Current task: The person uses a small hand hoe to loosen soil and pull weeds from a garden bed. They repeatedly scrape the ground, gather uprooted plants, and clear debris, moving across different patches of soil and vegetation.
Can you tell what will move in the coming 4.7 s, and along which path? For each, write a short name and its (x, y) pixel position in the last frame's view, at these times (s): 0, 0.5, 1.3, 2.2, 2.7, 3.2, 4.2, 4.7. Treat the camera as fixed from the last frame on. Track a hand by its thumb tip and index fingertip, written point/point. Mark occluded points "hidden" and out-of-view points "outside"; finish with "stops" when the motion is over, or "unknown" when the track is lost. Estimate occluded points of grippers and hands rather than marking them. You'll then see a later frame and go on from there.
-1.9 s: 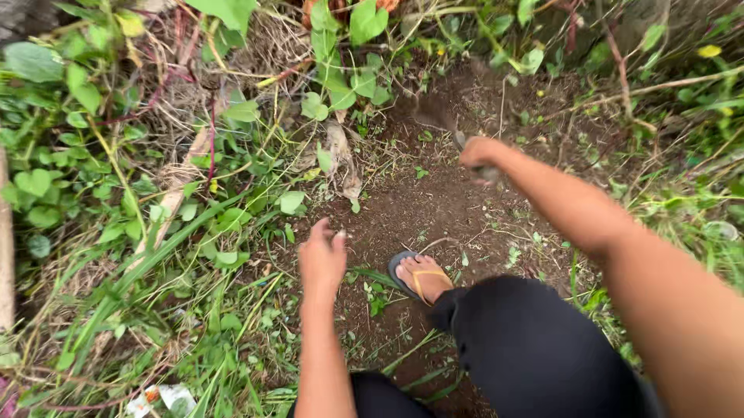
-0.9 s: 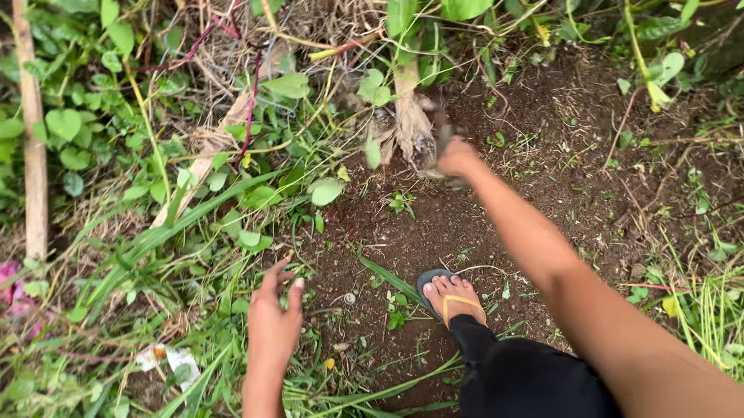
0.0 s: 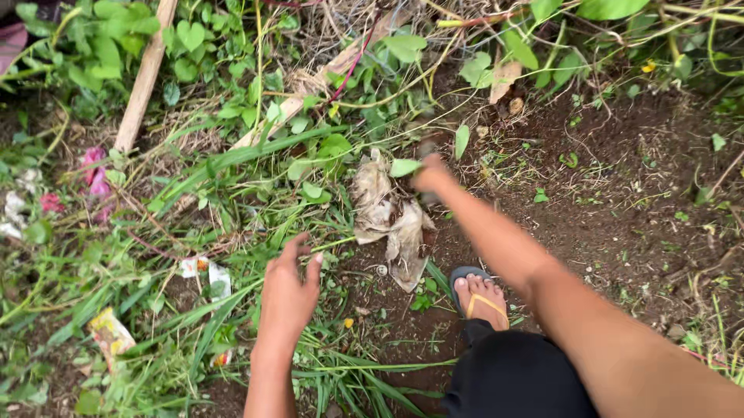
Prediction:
machete with a dark handle: (427, 154) (460, 161) (413, 184) (372, 210) (308, 233) (479, 139) (473, 173) (410, 222)
crumpled dirty beige plastic bag: (392, 221) (392, 221) (392, 221) (378, 258) (385, 286) stops
bunch of cut weeds and grass: (256, 203) (256, 203) (256, 203) (283, 192) (245, 212) (253, 235) stops
left hand: (316, 258)/(302, 234) (363, 230)/(352, 205) (328, 248)/(315, 225) (294, 256)/(277, 234) (268, 272)/(250, 249) (313, 250)/(297, 226) (325, 242)/(318, 215) (343, 240)/(333, 216)
right hand: (410, 178)/(431, 166) (469, 192)/(469, 188) (413, 194)/(414, 191) (391, 228)/(385, 218) (331, 242)/(340, 239) (517, 155)/(487, 135) (448, 206)/(449, 210) (430, 264)/(427, 253)

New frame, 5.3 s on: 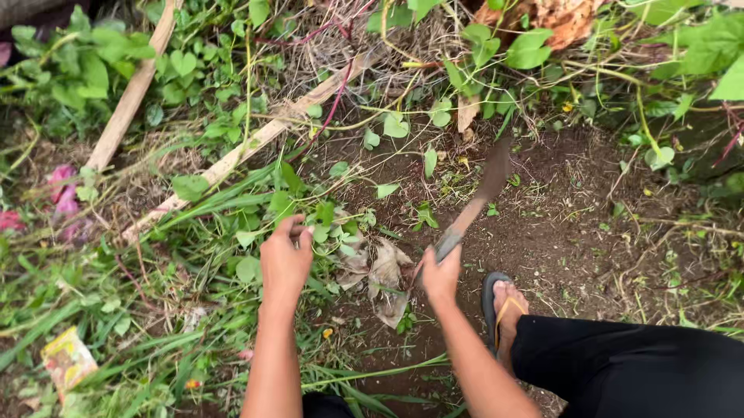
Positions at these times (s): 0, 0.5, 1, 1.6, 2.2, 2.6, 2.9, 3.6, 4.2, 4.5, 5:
machete with a dark handle: (472, 209) (372, 270) (389, 217) (481, 198) (506, 200) (490, 203) (470, 192) (474, 177) (418, 176) (451, 45) (414, 84)
red-stemmed leafy vine: (337, 99) (337, 99) (337, 99) (337, 99) (337, 99) (337, 99) (337, 99) (359, 147) (362, 158) (359, 162) (356, 159)
green sprig with heart-shaped leaves: (525, 52) (525, 52) (525, 52) (525, 52) (491, 130) (407, 220) (394, 190) hidden hidden hidden hidden
left hand: (308, 230)/(301, 217) (311, 228)/(302, 211) (305, 222)/(302, 197) (438, 157)/(416, 130) (455, 150)/(446, 153) (380, 236)/(377, 239) (370, 216)/(349, 218) (363, 171)/(357, 170) (364, 186)/(352, 181) (362, 192)/(359, 197) (357, 197)/(356, 198)
right hand: (429, 246)/(445, 234) (381, 298)/(390, 279) (395, 241)/(400, 233) (516, 230)/(520, 227) (527, 241)/(536, 236) (518, 242)/(524, 234) (498, 233)/(502, 226) (505, 218)/(508, 208) (436, 196)/(439, 175) (442, 134)/(461, 109) (430, 147)/(439, 127)

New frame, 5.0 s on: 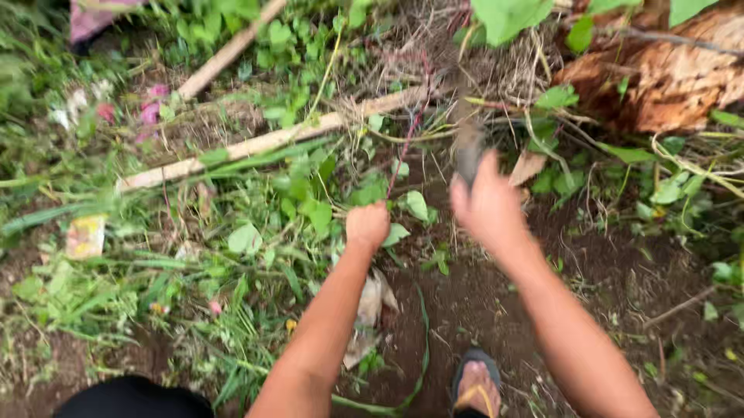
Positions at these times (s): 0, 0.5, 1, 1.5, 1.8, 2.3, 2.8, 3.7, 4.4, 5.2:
machete with a dark handle: (467, 122) (452, 229) (459, 191) (255, 244) (355, 257) (312, 112) (345, 164) (361, 180) (359, 114) (372, 156)
crumpled dirty beige plastic bag: (370, 311) (370, 311) (370, 311) (284, 316) (289, 335) stops
red-stemmed leafy vine: (393, 180) (383, 228) (65, 129) (203, 175) (222, 204) stops
thin yellow-green vine: (325, 72) (325, 72) (325, 72) (325, 72) (325, 72) (325, 72) (325, 72) (325, 72) (325, 72) (345, 128)
bunch of cut weeds and grass: (256, 221) (256, 221) (256, 221) (187, 253) (142, 242) stops
left hand: (379, 217)/(378, 218) (369, 247)/(366, 249) (29, 174)/(13, 181) (136, 146)/(119, 130) (257, 214)/(252, 214) (224, 213)/(213, 218) (239, 216)/(220, 211) (246, 221)/(229, 212) (323, 170)/(306, 148) (337, 170)/(336, 173)
right hand: (460, 192)/(479, 176) (461, 268)/(475, 257) (439, 223)/(443, 229) (268, 278)/(273, 268) (359, 295)/(357, 273) (318, 151)/(338, 135) (360, 212)/(373, 201) (383, 219)/(391, 209) (369, 173)/(388, 162) (389, 191)/(400, 177)

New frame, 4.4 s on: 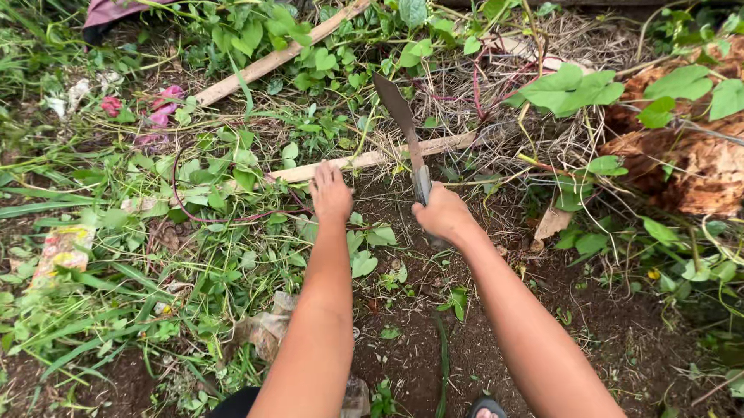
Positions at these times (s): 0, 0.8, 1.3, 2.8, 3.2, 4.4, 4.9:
machete with a dark handle: (413, 145) (412, 186) (456, 115) (578, 126) (479, 279) (390, 284) (237, 287)
thin yellow-green vine: (367, 125) (388, 154) (269, 219) hidden hidden hidden hidden
curved pale green vine: (488, 181) (488, 181) (488, 181) (440, 229) (385, 229) hidden hidden
bunch of cut weeds and grass: (174, 250) (174, 250) (174, 250) (174, 250) (174, 250) (174, 250) (119, 287)
left hand: (351, 190)/(336, 165) (371, 194)/(369, 196) (264, 240)/(264, 245) (402, 240)/(382, 240) (384, 248)/(371, 257) (203, 269)/(176, 224) (299, 250)/(282, 213)
right hand: (417, 205)/(433, 195) (427, 224)/(438, 210) (437, 173)/(460, 160) (543, 198)/(574, 189) (482, 314)/(490, 303) (375, 304)/(376, 308) (268, 334)/(275, 323)

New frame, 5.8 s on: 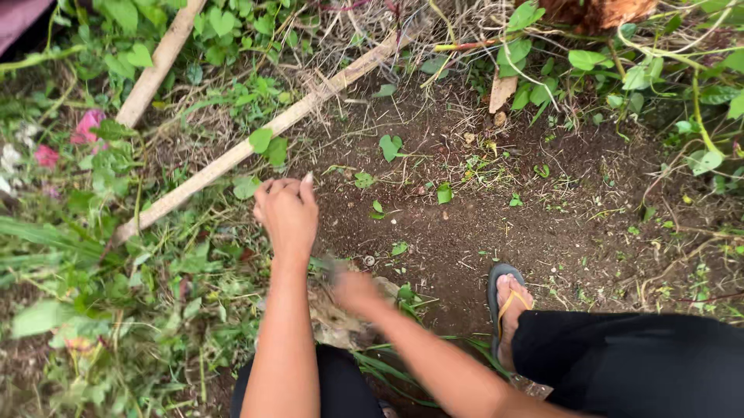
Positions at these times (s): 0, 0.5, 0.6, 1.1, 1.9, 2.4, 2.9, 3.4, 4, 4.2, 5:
machete with a dark handle: (329, 265) (402, 197) (324, 221) (452, 219) (386, 175) (291, 243) (238, 240) (207, 281) (82, 330) (36, 348) (369, 286)
bunch of cut weeds and grass: (128, 284) (128, 284) (128, 284) (128, 284) (128, 284) (128, 284) (112, 301) (39, 355) (38, 378) outside outside
left hand: (308, 183)/(305, 187) (304, 193)/(276, 172) (313, 190)/(284, 167) (303, 198)/(296, 197) (258, 223)/(258, 226) (236, 218)/(233, 222) (170, 274)/(155, 270) (130, 296)/(112, 297) (102, 338)/(76, 338) (103, 336)/(71, 338) (116, 330)/(84, 330)
right hand: (344, 288)/(347, 285) (378, 228)/(383, 229) (325, 248)/(332, 247) (417, 249)/(431, 248) (365, 207)/(376, 204) (311, 269)/(308, 252) (225, 260)/(248, 247) (245, 310)/(227, 284) (214, 401)/(218, 374) (201, 369)/(197, 345) (414, 267)/(397, 261)

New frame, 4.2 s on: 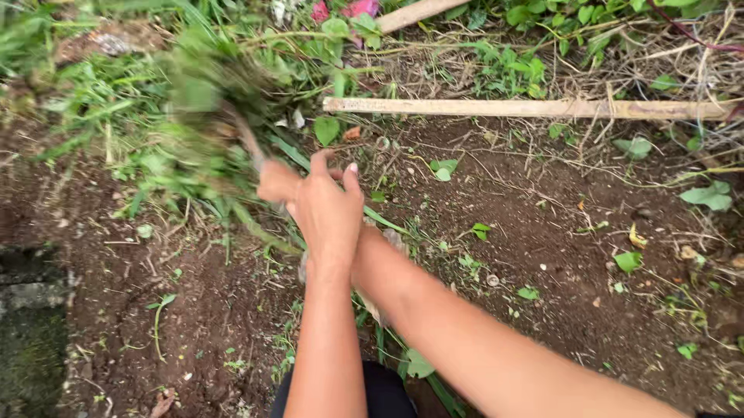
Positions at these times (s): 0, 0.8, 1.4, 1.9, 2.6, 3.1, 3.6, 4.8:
machete with a dark handle: (248, 139) (498, 305) (500, 340) (385, 234) (442, 290) (417, 225) (522, 308) hidden
crumpled dirty beige plastic bag: (378, 273) (378, 273) (378, 273) (361, 270) (317, 241) (233, 186) stops
bunch of cut weeds and grass: (215, 110) (218, 221) stops
long green grass stalk: (467, 366) (467, 366) (467, 366) (467, 366) (467, 366) (451, 318) (420, 312) (420, 312)
left hand: (349, 171)/(327, 153) (349, 174)/(332, 155) (359, 184)/(340, 165) (351, 190)/(330, 170) (359, 181)/(341, 160) (381, 177)/(363, 152) (382, 177)/(364, 154) (391, 182)/(370, 158)
right hand: (319, 249)/(326, 229) (565, 328)/(546, 308) (512, 331)/(502, 313) (399, 231)/(402, 211) (466, 283)/(506, 270) (428, 223)/(442, 201) (536, 294)/(552, 269) (400, 176)/(416, 159)

